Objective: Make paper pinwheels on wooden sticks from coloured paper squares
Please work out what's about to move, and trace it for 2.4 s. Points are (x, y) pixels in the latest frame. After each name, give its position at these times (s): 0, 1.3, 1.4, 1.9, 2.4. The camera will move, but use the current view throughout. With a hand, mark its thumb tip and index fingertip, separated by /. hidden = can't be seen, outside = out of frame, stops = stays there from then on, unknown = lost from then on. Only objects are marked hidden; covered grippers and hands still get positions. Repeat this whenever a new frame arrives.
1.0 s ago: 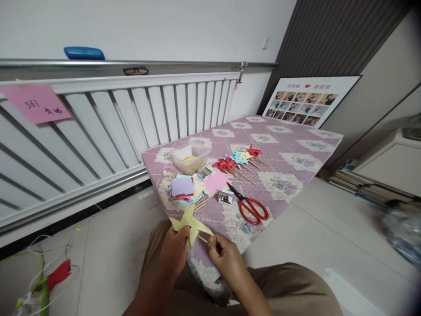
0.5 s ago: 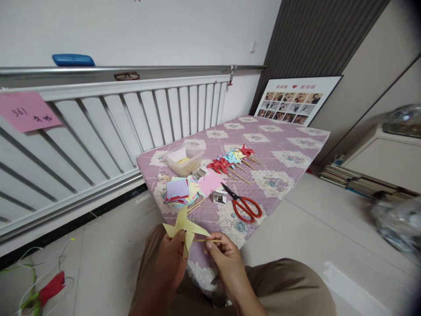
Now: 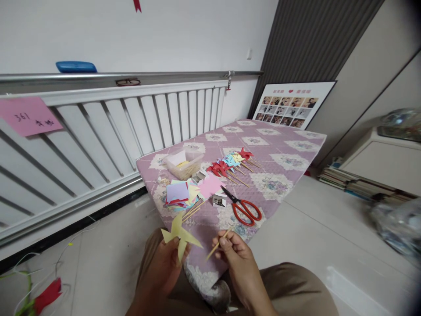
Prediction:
yellow paper pinwheel: (180, 234) (182, 265) (182, 266) (180, 265) (179, 263)
wooden stick: (218, 245) (197, 282) (196, 283) (193, 281) (190, 272)
left hand: (182, 235)/(181, 234) (181, 259)/(179, 260) (181, 258)/(178, 261) (178, 258)/(175, 262) (178, 253)/(177, 260)
right hand: (220, 236)/(217, 234) (188, 260)/(191, 275) (187, 262)/(190, 277) (184, 264)/(189, 280) (184, 264)/(190, 279)

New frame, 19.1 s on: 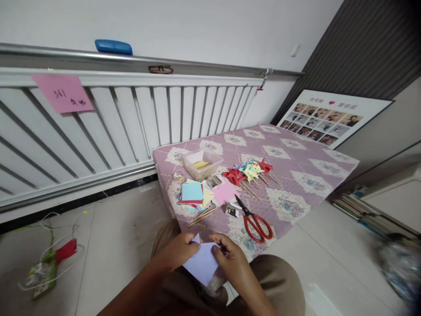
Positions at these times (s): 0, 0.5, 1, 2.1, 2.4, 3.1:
lavender paper square: (202, 260) (204, 264) (204, 260) (205, 266) (211, 246) (207, 237)
left hand: (198, 246)/(201, 249) (200, 250)/(202, 251) (202, 248)/(201, 249) (202, 246)/(202, 244) (188, 226)/(191, 224) (206, 237)/(209, 233)
right hand: (215, 247)/(209, 238) (213, 245)/(212, 250) (210, 246)/(213, 255) (211, 243)/(217, 256) (222, 235)/(222, 247) (221, 237)/(217, 241)

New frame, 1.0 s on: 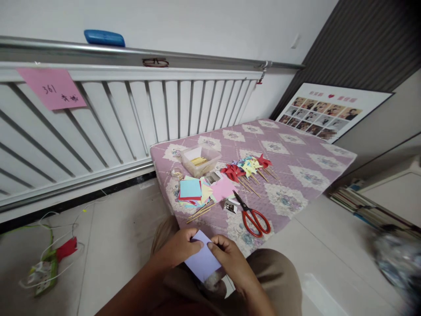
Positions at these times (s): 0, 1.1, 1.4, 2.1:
lavender paper square: (202, 256) (203, 262) (209, 242) (205, 233)
left hand: (200, 244)/(199, 246) (200, 242)/(201, 240) (186, 223)/(189, 220) (204, 234)/(208, 229)
right hand: (208, 242)/(211, 251) (209, 240)/(215, 252) (220, 231)/(220, 243) (219, 233)/(215, 237)

